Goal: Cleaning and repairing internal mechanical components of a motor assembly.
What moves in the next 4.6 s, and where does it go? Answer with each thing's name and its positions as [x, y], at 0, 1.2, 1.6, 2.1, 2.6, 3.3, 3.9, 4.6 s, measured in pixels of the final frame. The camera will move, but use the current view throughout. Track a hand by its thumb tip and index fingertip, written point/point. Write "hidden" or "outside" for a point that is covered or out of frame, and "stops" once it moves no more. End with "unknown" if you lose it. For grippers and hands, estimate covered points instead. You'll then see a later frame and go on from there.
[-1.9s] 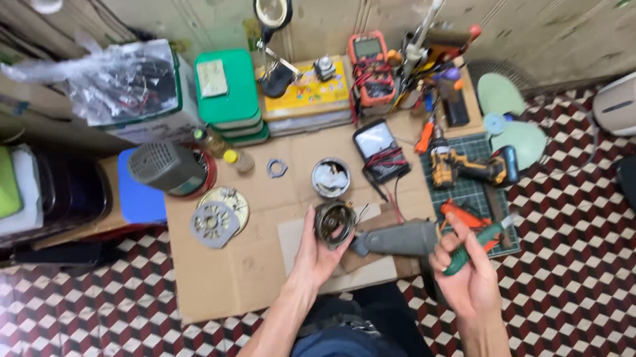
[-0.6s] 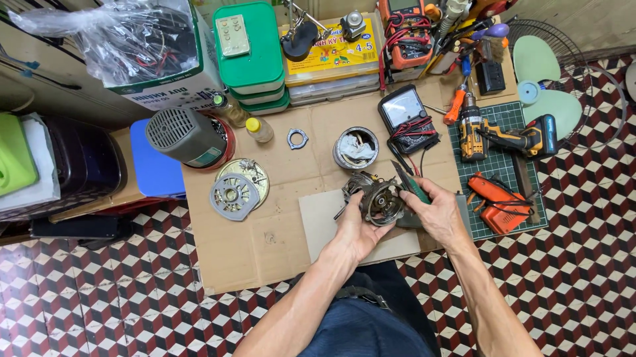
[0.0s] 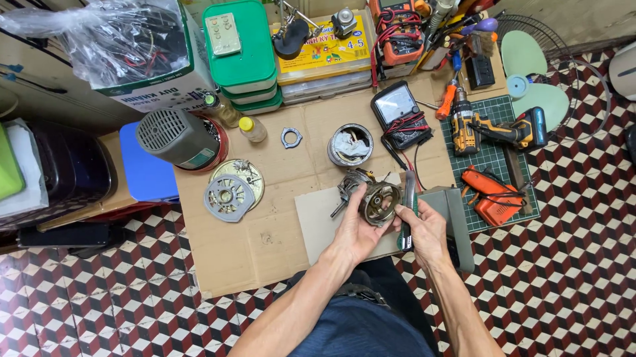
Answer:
green utility knife: [408, 208] [420, 235] [403, 249] [392, 255] [403, 239] [389, 252] [390, 230] [382, 232]
left hand: [360, 184]/[383, 193] [373, 192]/[376, 193] [361, 184]/[371, 184] [354, 183]/[372, 185] [358, 184]/[368, 184] [357, 185]/[372, 186] [357, 182]/[370, 184] [354, 182]/[367, 182]
right hand: [398, 207]/[397, 205] [409, 227]/[406, 232] [393, 235]/[388, 230] [382, 237]/[374, 242] [390, 225]/[386, 231] [382, 230]/[375, 238] [385, 233]/[390, 229] [379, 233]/[383, 228]

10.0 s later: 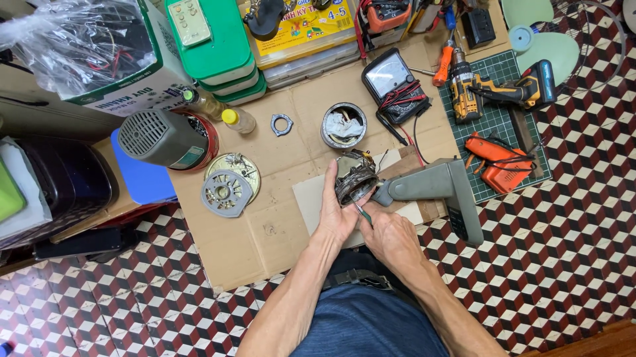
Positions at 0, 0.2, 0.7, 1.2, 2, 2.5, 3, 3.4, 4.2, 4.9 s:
round metal motor end cover: [356, 184] [357, 183] [356, 182] [357, 183] [358, 183] [358, 182] [326, 200] [335, 212] [391, 189] [343, 115]
green utility knife: [365, 214] [374, 209] [376, 207] [369, 217] [375, 214] [376, 214] [392, 157] [354, 109] [433, 118] [453, 143]
crumpled white tissue: [345, 127] [345, 127] [345, 127] [345, 127] [345, 127] [345, 127] [345, 127] [341, 121] [397, 122] [411, 143]
left hand: [330, 163]/[356, 165] [335, 162]/[355, 163] [336, 162]/[354, 164] [333, 162]/[356, 162] [336, 164]/[357, 163] [335, 165]/[355, 164] [307, 192]/[330, 184] [319, 203]/[342, 195] [369, 174]/[386, 177] [331, 128]/[365, 128]
right hand: [361, 218]/[364, 207] [367, 212]/[372, 202] [372, 212]/[376, 203] [364, 219]/[363, 204] [368, 216]/[366, 207] [370, 216]/[367, 212] [375, 155]/[374, 153] [347, 119]/[356, 113] [414, 126]/[416, 130] [430, 149]/[429, 152]

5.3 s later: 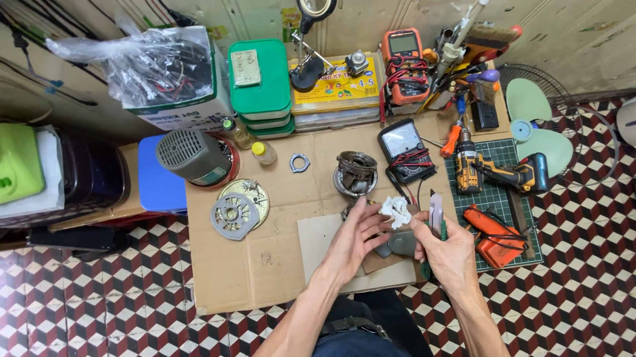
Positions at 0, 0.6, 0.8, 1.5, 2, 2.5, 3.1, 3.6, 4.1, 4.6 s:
green utility knife: [436, 224] [401, 262] [403, 260] [410, 248] [397, 259] [390, 258] [367, 250] [396, 261] [383, 283] [405, 250]
crumpled white tissue: [396, 211] [376, 231] [371, 231] [370, 228] [372, 231] [360, 227] [354, 228] [354, 243] [309, 231] [328, 204]
left hand: [356, 199]/[382, 210] [365, 225]/[372, 217] [351, 220]/[363, 214] [353, 236]/[362, 241] [358, 225]/[368, 232] [351, 234]/[353, 219] [327, 231]/[331, 210] [348, 246]/[355, 241] [309, 231]/[315, 229] [319, 207]/[328, 203]
right hand: [412, 223]/[411, 222] [385, 238]/[383, 244] [383, 243]/[384, 244] [387, 244]/[389, 244] [383, 255]/[387, 248] [374, 258]/[381, 249] [369, 261]/[377, 255] [377, 268]/[373, 252] [391, 289]/[386, 262] [397, 226]/[385, 229]

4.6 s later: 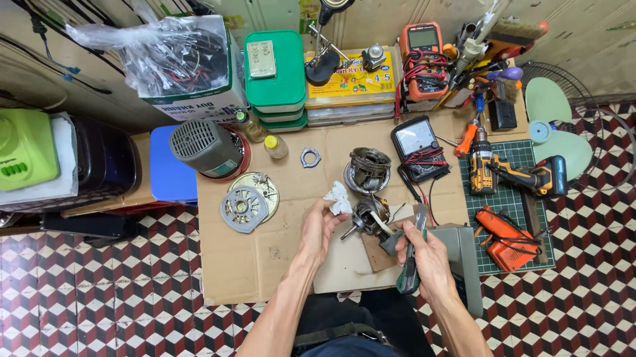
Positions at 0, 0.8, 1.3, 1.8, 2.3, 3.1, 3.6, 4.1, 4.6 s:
round metal motor end cover: [370, 167] [388, 178] [409, 233] [397, 232] [399, 241] [396, 238] stops
green utility knife: [414, 248] [417, 191] [439, 239] [440, 261] [412, 252] [406, 259] [400, 258] stops
crumpled white tissue: [338, 198] [358, 227] hidden hidden hidden hidden hidden hidden hidden
left hand: [328, 201]/[338, 197] [355, 212]/[367, 212] [394, 207]/[408, 222] [386, 210]/[392, 217] [395, 219]/[392, 221] [391, 217]/[387, 219] [384, 216]/[386, 218] stops
right hand: [407, 223]/[395, 226] [404, 183]/[401, 195] [424, 234]/[419, 229] [436, 263]/[437, 255] [418, 267]/[415, 250] [411, 269]/[409, 253] [408, 270]/[405, 257] [409, 265]/[407, 251] [406, 266]/[404, 255]

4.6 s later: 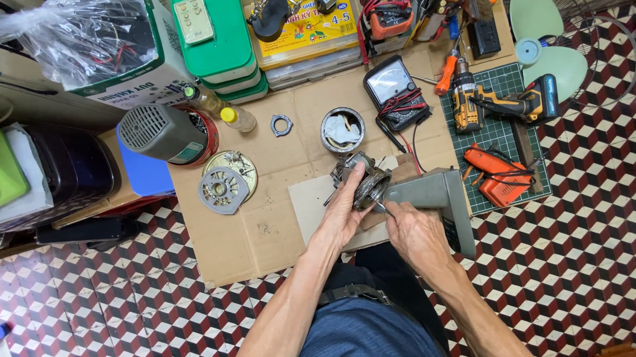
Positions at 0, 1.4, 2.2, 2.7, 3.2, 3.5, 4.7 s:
round metal motor end cover: [372, 188] [369, 188] [369, 188] [367, 189] [368, 188] [363, 193] [359, 186]
left hand: [358, 167]/[365, 170] [354, 170]/[365, 169] [356, 170]/[365, 169] [349, 169]/[363, 170] [354, 169]/[365, 169] [340, 168]/[358, 167] [332, 163]/[360, 167]

